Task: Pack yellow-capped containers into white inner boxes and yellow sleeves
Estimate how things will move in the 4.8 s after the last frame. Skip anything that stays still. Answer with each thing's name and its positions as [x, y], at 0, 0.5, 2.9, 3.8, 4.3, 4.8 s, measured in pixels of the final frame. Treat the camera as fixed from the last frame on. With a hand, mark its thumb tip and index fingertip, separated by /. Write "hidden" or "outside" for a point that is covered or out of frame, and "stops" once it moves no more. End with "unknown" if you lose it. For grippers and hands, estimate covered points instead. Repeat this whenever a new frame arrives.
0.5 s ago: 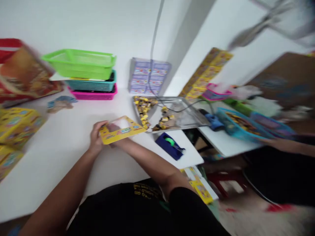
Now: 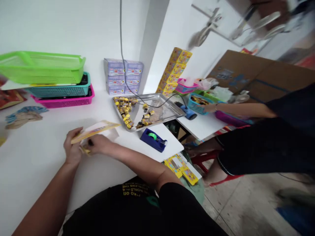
bunch of four yellow-capped containers: [87, 146] [94, 147] [100, 145] [96, 139] [95, 140] [91, 142]
small bunch of yellow-capped containers: hidden [141, 125] [141, 125] [132, 130] [125, 133] [94, 128]
left hand: [84, 135]/[83, 129] [83, 138]/[85, 130] [86, 138]/[87, 133] [81, 134]/[81, 130] [81, 134]/[82, 131] [78, 131]/[81, 133]
right hand: [87, 148]/[89, 145] [93, 148]/[89, 143] [104, 133]/[100, 132] unknown

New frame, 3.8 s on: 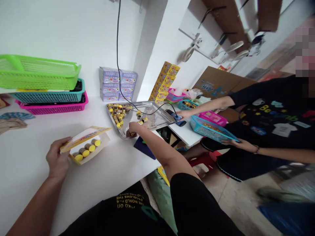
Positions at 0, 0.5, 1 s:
bunch of four yellow-capped containers: [86, 150] [85, 151] [80, 154]
small bunch of yellow-capped containers: [124, 138] [117, 142] [84, 138]

